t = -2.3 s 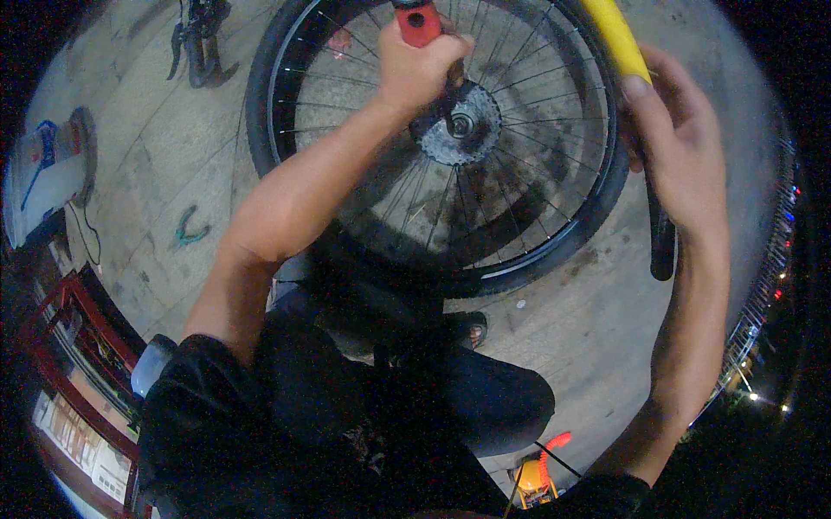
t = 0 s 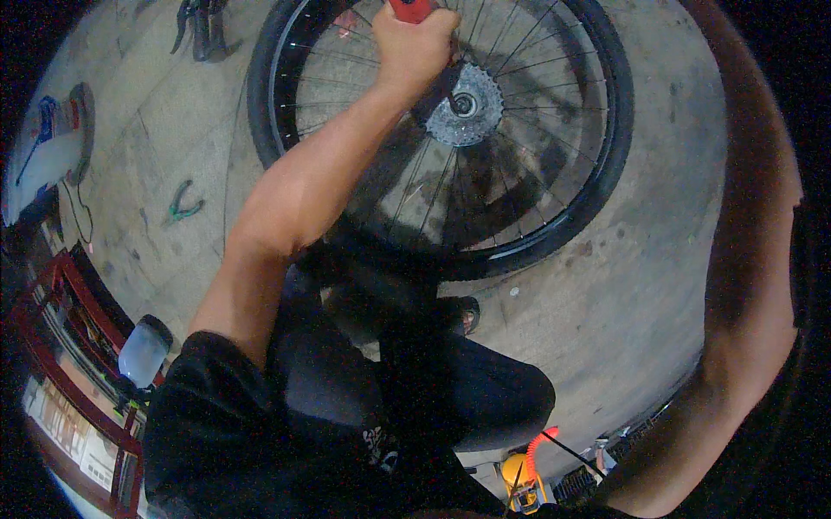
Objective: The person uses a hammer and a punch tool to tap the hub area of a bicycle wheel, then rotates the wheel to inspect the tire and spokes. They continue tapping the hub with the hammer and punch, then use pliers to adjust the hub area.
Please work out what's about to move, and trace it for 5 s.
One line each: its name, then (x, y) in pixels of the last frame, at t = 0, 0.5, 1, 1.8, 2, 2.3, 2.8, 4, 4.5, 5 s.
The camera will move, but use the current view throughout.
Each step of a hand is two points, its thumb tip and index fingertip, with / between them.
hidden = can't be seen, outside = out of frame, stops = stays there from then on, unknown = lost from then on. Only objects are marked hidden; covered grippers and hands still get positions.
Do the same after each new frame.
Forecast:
yellow hammer with black grip: hidden hidden hidden hidden outside outside (602, 50) outside outside outside
red-handled screwdriver (punch tool): (425, 35) (417, 34) (417, 39) (407, 46) (405, 50) (395, 51) (412, 47) (394, 66) (396, 60) (395, 60)
left hand: (440, 20)/(431, 25) (444, 22)/(429, 27) (444, 24)/(429, 26) (425, 27)/(411, 34) (423, 30)/(413, 37) (419, 28)/(408, 38) (439, 51)/(422, 25) (413, 72)/(404, 59) (419, 73)/(417, 63) (421, 73)/(417, 60)

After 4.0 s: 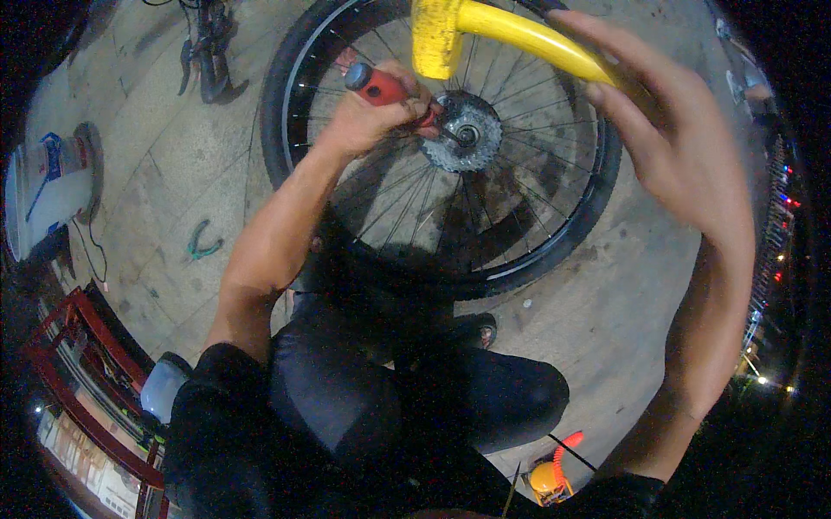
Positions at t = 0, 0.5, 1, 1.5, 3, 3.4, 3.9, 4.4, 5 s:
yellow hammer with black grip: (532, 39) outside (283, 7) (349, 22) outside outside (190, 2) outside (228, 15)
red-handled screwdriver (punch tool): (400, 104) (402, 97) (401, 98) (420, 103) (414, 95) (418, 95) (394, 96) (416, 103) (410, 106)
left hand: (419, 108)/(409, 96) (424, 109)/(421, 99) (426, 109)/(421, 97) (444, 117)/(441, 107) (442, 107)/(433, 94) (446, 109)/(438, 99) (425, 108)/(412, 102) (441, 121)/(439, 104) (435, 122)/(430, 102)
right hand: (602, 81)/(568, 20) outside (406, 2)/outside (452, 2)/outside (513, 36)/outside (502, 25)/outside (474, 1)/outside outside (478, 2)/outside

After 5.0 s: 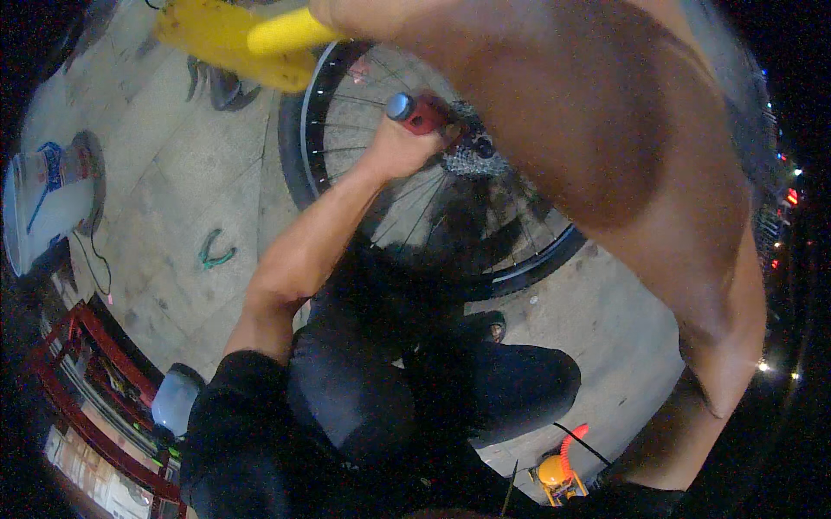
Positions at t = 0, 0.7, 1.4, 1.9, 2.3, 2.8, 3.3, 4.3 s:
yellow hammer with black grip: (288, 32) (625, 198) (597, 258) (595, 282) (596, 283) (600, 286) (627, 284) (625, 279)
red-handled screwdriver (punch tool): (428, 121) (407, 138) (512, 176) (548, 215) (546, 198) (546, 182) (548, 181) (551, 177)
left hand: (453, 137)/(447, 117) (400, 141)/(406, 118) (526, 197)/(544, 168) (550, 233)/(568, 222) (551, 222)/(573, 203) (562, 210)/(570, 183) (564, 205)/(569, 181) (564, 197)/(570, 174)
right hand: (536, 56)/(450, 11) (640, 249)/(646, 208) (596, 292)/(606, 265) (589, 312)/(600, 290) (587, 314)/(599, 292) (589, 315)/(601, 296) (617, 294)/(618, 267) (613, 283)/(609, 262)

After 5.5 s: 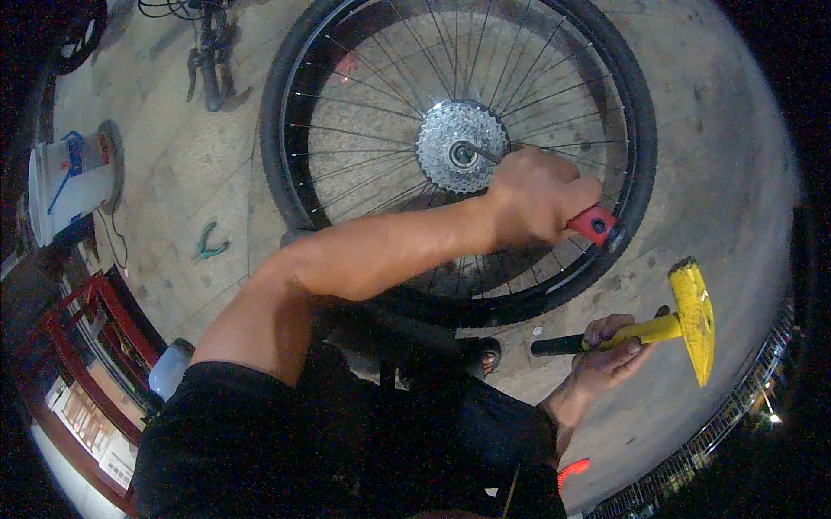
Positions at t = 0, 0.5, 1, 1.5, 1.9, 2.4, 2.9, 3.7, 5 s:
yellow hammer with black grip: (649, 331) (664, 331) (664, 320) (672, 302) (678, 278) (698, 259) (710, 234) (688, 192) (772, 185)
red-handled screwdriver (punch tool): (553, 201) (558, 193) (558, 186) (558, 179) (558, 169) (558, 154) (557, 145) (552, 130) (553, 128)
left hand: (576, 225)/(580, 198) (579, 215)/(585, 192) (580, 212)/(583, 181) (581, 204)/(582, 170) (586, 194)/(584, 159) (586, 176)/(579, 142) (587, 157)/(575, 130) (588, 136)/(571, 115) (589, 143)/(576, 96)
right hand: (640, 347)/(662, 309) (645, 341)/(663, 302) (642, 328)/(655, 293) (645, 309)/(662, 273) (661, 296)/(674, 259) (678, 268)/(677, 238) (688, 247)/(692, 214) (691, 217)/(692, 182) (765, 202)/(751, 159)

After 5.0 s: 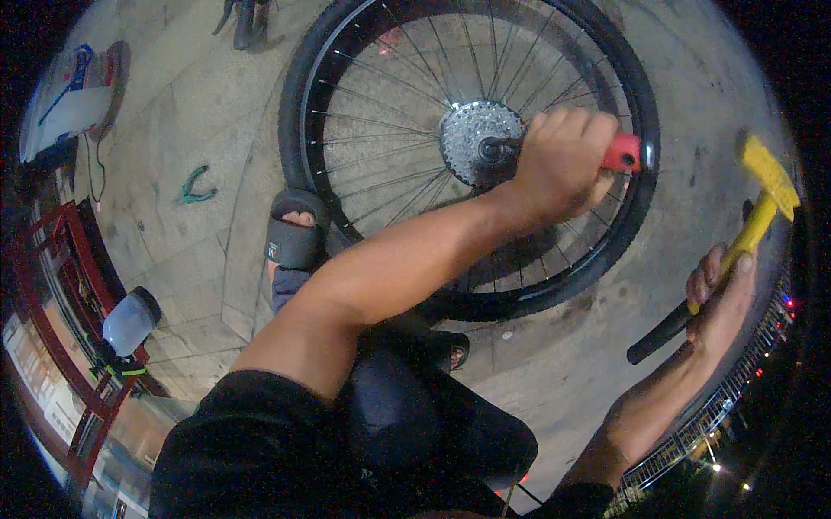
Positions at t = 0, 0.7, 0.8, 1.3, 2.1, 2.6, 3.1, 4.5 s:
yellow hammer with black grip: (750, 236) (713, 246) (716, 225) (696, 179) (722, 151) (731, 148) (730, 263) (594, 317)
red-handled screwdriver (punch tool): (576, 151) (574, 138) (571, 137) (568, 125) (561, 119) (553, 96) (526, 62) (439, 227)
left hand: (603, 170)/(604, 129) (606, 157)/(594, 120) (604, 153)/(591, 117) (602, 142)/(589, 110) (602, 128)/(584, 98) (589, 104)/(571, 83) (555, 64)/(540, 51) (459, 246)/(467, 235)
right hand: (742, 247)/(736, 214) (707, 269)/(708, 242) (715, 247)/(713, 220) (707, 205)/(703, 178) (723, 177)/(710, 154) (723, 160)/(714, 134) (747, 151)/(731, 123) (582, 347)/(589, 315)

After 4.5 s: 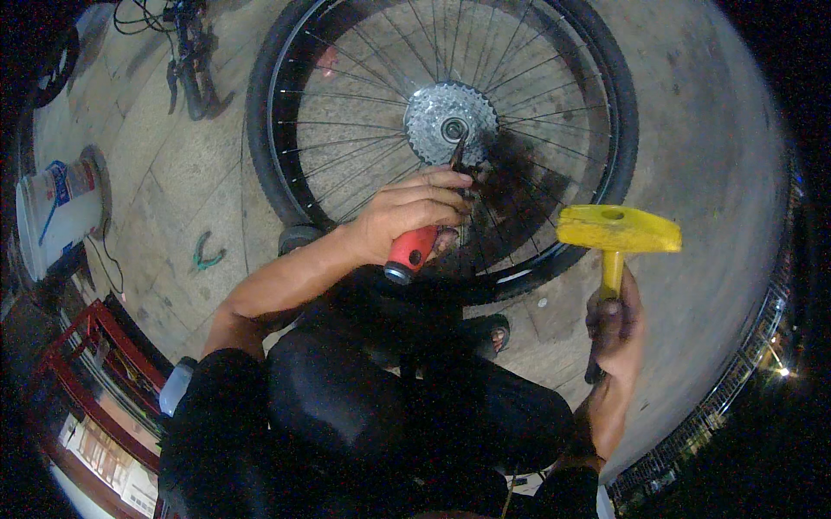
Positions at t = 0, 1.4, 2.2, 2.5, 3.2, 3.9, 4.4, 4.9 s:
yellow hammer with black grip: (612, 266) (460, 336) (502, 361) (518, 352) (521, 351) (500, 358) (488, 355) (500, 349)
red-handled screwdriver (punch tool): (426, 223) (435, 219) (470, 228) (473, 230) (454, 236) (452, 221) stops
left hand: (452, 235)/(454, 223) (460, 224)/(455, 216) (486, 241)/(493, 216) (483, 256)/(498, 222) (458, 263)/(473, 232) (466, 241)/(470, 224) (478, 239)/(480, 219) (478, 232)/(478, 216)
right hand: (606, 300)/(607, 265) (478, 348)/(462, 344) (508, 350)/(514, 339) (529, 337)/(527, 332) (524, 344)/(525, 338) (504, 350)/(507, 338) (505, 341)/(496, 339) (508, 349)/(509, 339)

